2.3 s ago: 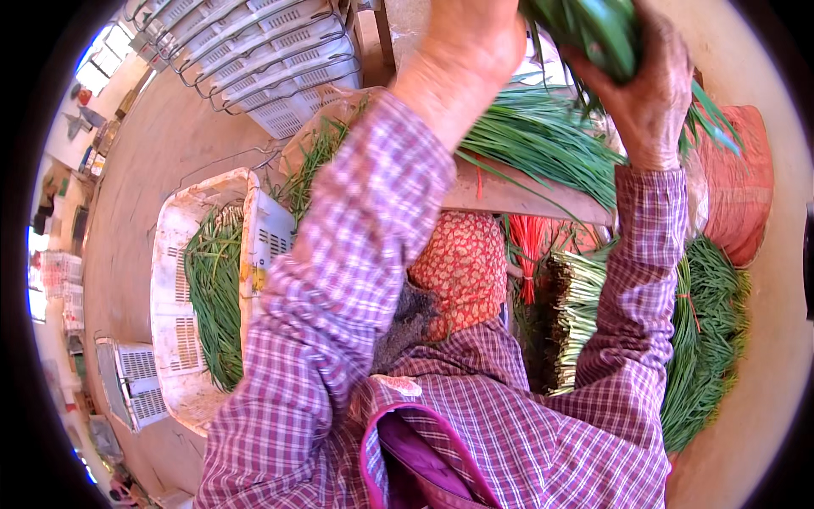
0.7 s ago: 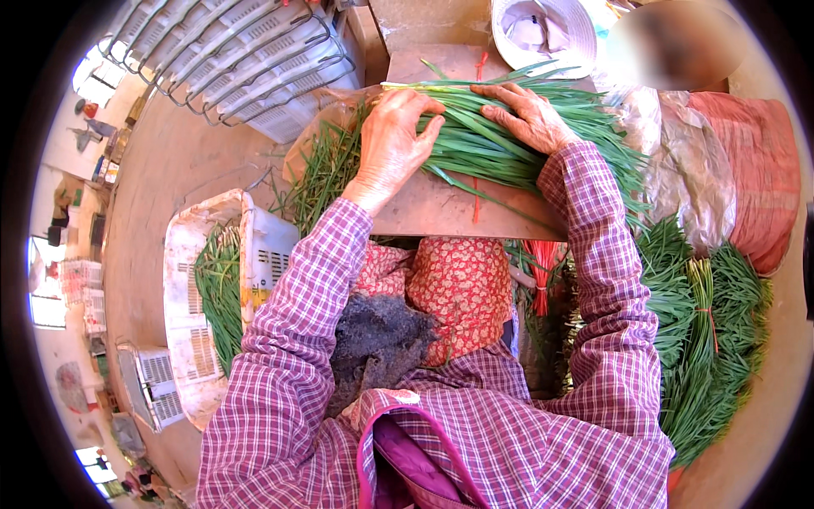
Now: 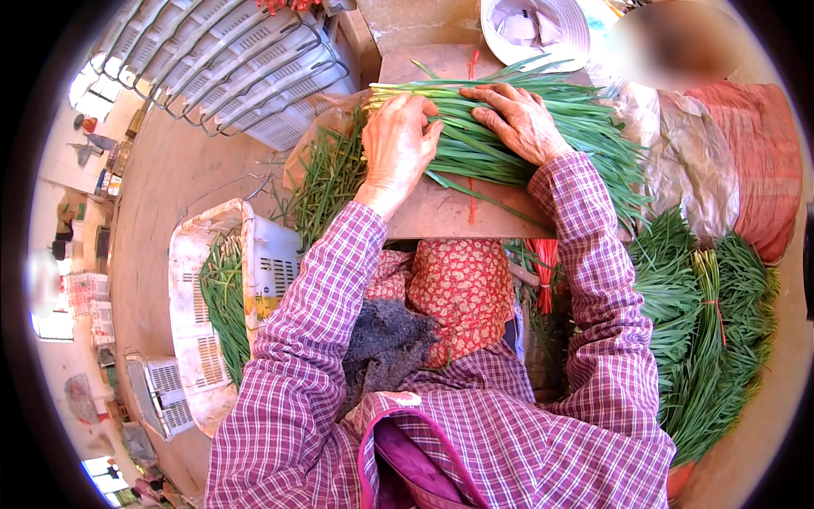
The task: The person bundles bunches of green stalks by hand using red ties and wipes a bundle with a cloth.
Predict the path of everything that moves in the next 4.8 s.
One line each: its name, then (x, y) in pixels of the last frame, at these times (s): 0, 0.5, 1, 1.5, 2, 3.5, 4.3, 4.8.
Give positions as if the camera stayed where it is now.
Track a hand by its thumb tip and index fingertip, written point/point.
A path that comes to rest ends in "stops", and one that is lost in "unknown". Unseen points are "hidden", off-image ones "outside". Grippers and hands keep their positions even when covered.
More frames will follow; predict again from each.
left hand: (437, 124)/(429, 114) (447, 128)/(439, 125) (341, 153)/(341, 153) (198, 170)/(204, 179) (363, 209)/(347, 170) (359, 132)/(354, 120) (371, 152)/(365, 153) (281, 202)/(266, 190)
right hand: (475, 115)/(466, 93) (477, 118)/(470, 92) (468, 127)/(470, 88) (466, 127)/(473, 86) (468, 126)/(475, 83) (462, 133)/(469, 86) unknown

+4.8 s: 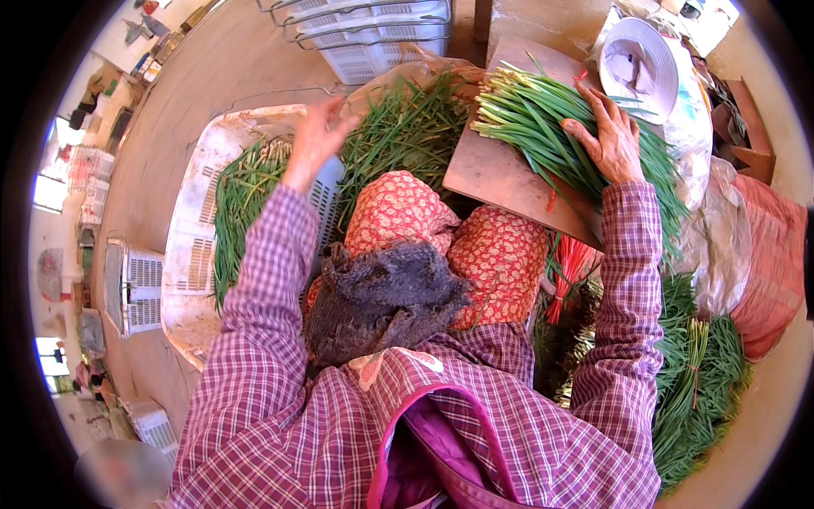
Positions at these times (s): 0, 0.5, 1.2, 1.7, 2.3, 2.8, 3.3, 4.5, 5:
bunch of long green stalks: hidden hidden hidden (307, 285) (308, 294) (300, 297) (293, 291) (271, 304) (249, 304)
left hand: (354, 118)/(339, 102) (241, 288)/(249, 277) (249, 301)/(253, 301) (302, 348)/(286, 325) (312, 368)/(298, 345) (301, 365)/(291, 362) (302, 360)/(300, 358) (276, 370)/(280, 355) (264, 351)/(277, 340)
right hand: (564, 125)/(585, 88) (599, 143)/(608, 112) (441, 135)/(441, 113) (419, 155)/(418, 139) (420, 153)/(420, 142) (412, 150)/(409, 142) (381, 166)/(376, 158) (327, 210)/(328, 199) (257, 320)/(273, 333)

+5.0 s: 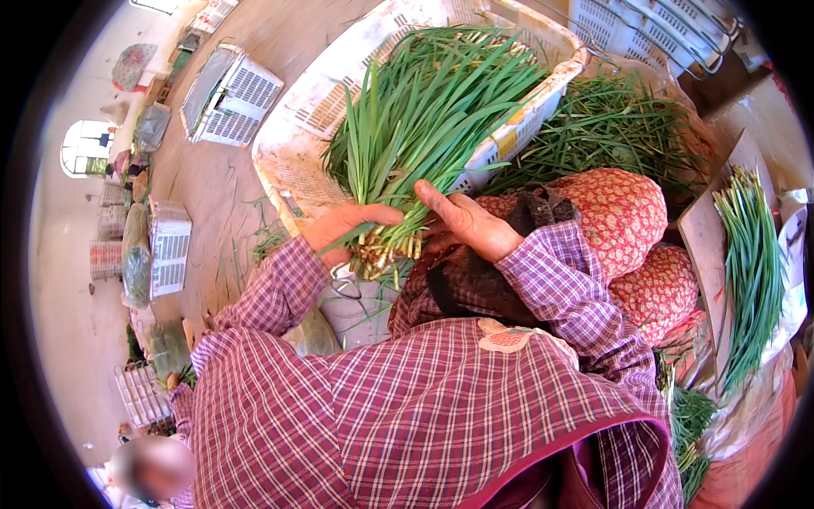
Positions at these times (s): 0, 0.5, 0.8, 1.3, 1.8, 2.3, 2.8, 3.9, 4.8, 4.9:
bunch of long green stalks: (401, 165) (475, 2) (527, 57) (539, 65) (540, 67) (542, 68) (549, 58) (656, 33) (628, 109) (608, 123)
handful of untrimmed green stalks: hidden hidden hidden hidden hidden hidden (519, 83) (514, 61) (542, 68) (543, 69)
left hand: (389, 221)/(405, 218) (504, 41)/(510, 27) (555, 73)/(561, 74) (551, 78)/(564, 86) (554, 74)/(571, 89) (559, 85)/(567, 96) (565, 93)/(575, 99) (543, 73)/(549, 84) unknown
right hand: (420, 188)/(407, 209) (533, 32)/(486, 5) (546, 62)/(557, 79) (557, 80)/(573, 86) (563, 85)/(576, 81) (570, 88)/(578, 65) (571, 89)/(580, 67) (716, 72)/(711, 34) (713, 143)/(693, 79) (706, 146)/(673, 92)

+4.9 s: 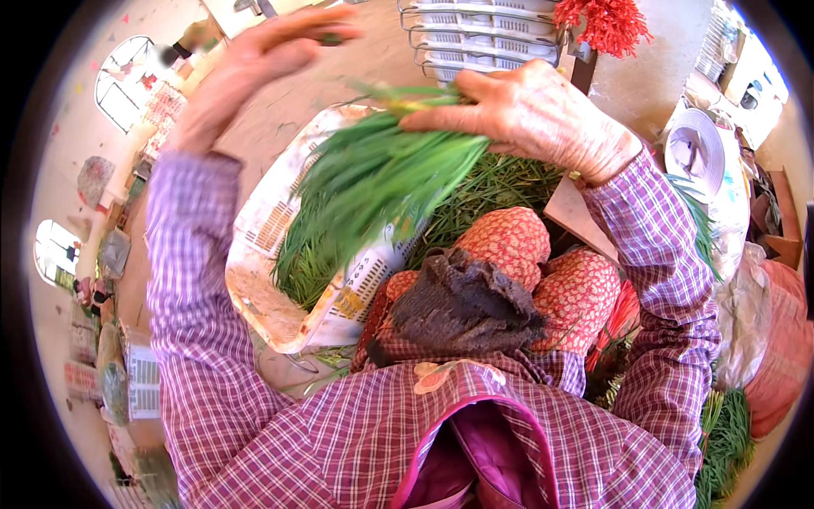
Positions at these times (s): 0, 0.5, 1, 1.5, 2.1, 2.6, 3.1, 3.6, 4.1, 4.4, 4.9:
bunch of long green stalks: (394, 159) (417, 233) (380, 203) (376, 194) (362, 194) (367, 193) (357, 201) (350, 199) (350, 203) (353, 203) (360, 183)
left hand: (316, 49)/(350, 29) (373, 264)/(446, 257) (363, 261)/(380, 247) (375, 239)/(382, 224) (348, 248)/(363, 228) (353, 248)/(368, 231) (341, 255)/(361, 240) (337, 251)/(355, 239) (338, 255)/(357, 244) (345, 256)/(357, 236) (365, 234)/(367, 208)
right hand: (488, 131)/(422, 112) (438, 145)/(377, 149) (508, 91)/(510, 79) (412, 172)/(424, 126) (528, 135)/(525, 122) (445, 170)/(444, 143) (493, 130)/(498, 125) (436, 172)/(448, 163) (481, 143)/(473, 147) (496, 150)/(507, 142) (430, 154)/(434, 155)

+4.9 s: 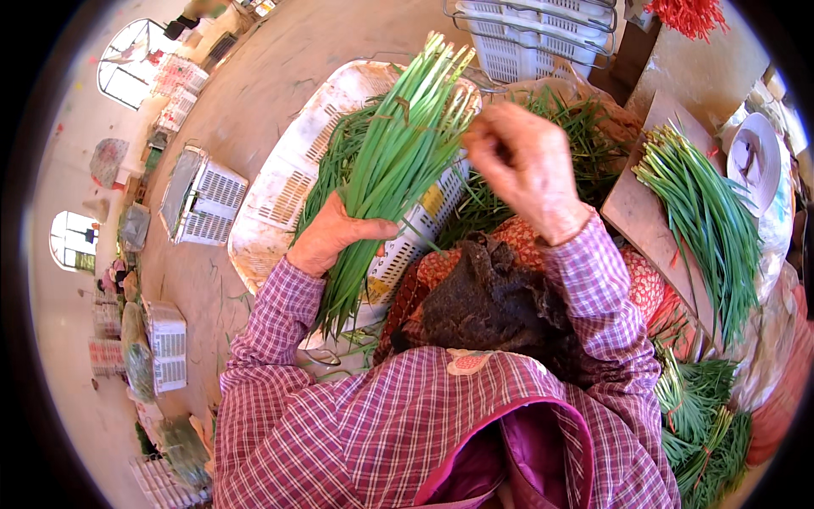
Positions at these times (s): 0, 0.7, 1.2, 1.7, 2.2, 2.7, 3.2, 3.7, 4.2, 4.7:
bunch of long green stalks: (388, 165) (388, 133) (338, 129) (365, 130) (377, 133) (386, 138) (393, 115) (511, 103) (553, 203) (473, 210)
left hand: (396, 231)/(397, 194) (359, 172)/(367, 127) (301, 133)/(345, 97) (334, 128)/(384, 95) (322, 146)/(363, 105) (333, 144)/(378, 107) (339, 133)/(373, 88) (495, 178)/(495, 147) (515, 306)/(530, 264) (416, 132)/(397, 130)
right hand: (479, 136)/(485, 137) (486, 124)/(497, 129) (520, 151)/(519, 151) (448, 95)/(459, 81) (557, 76)/(550, 74) (503, 106)/(509, 108) (549, 155)/(550, 142) (592, 104)/(515, 63) (567, 151)/(521, 106) (443, 172)/(443, 125)

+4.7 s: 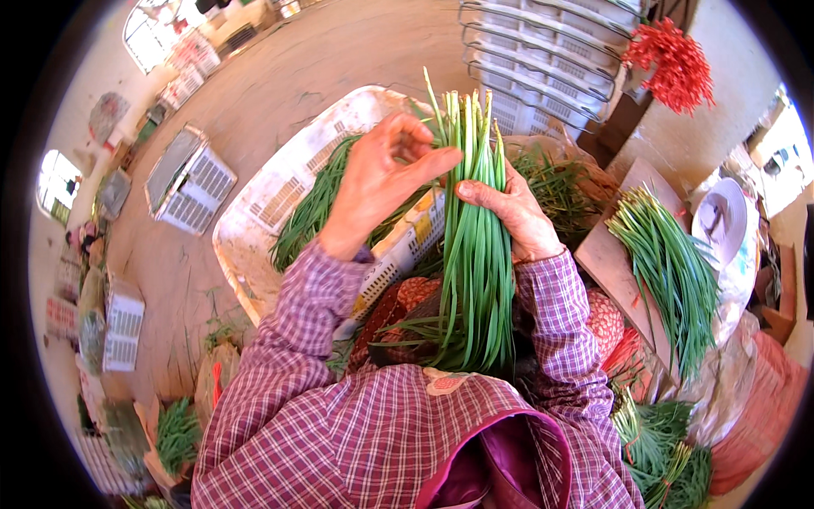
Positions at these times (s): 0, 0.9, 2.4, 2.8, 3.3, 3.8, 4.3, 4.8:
bunch of long green stalks: (476, 229) (497, 242) (486, 240) (436, 150) (383, 83) (448, 83) (705, 90) (746, 259)
left hand: (447, 154)/(428, 149) (406, 204)/(408, 170) (469, 137)/(500, 139) outside/(422, 5) outside outside unknown
right hand: (461, 191)/(461, 155) (479, 214)/(475, 173) (465, 211)/(462, 181) (450, 155)/(451, 118) (540, 148)/(535, 146) (456, 109)/(510, 64) (701, 118)/(751, 103) (735, 289)/(757, 269)

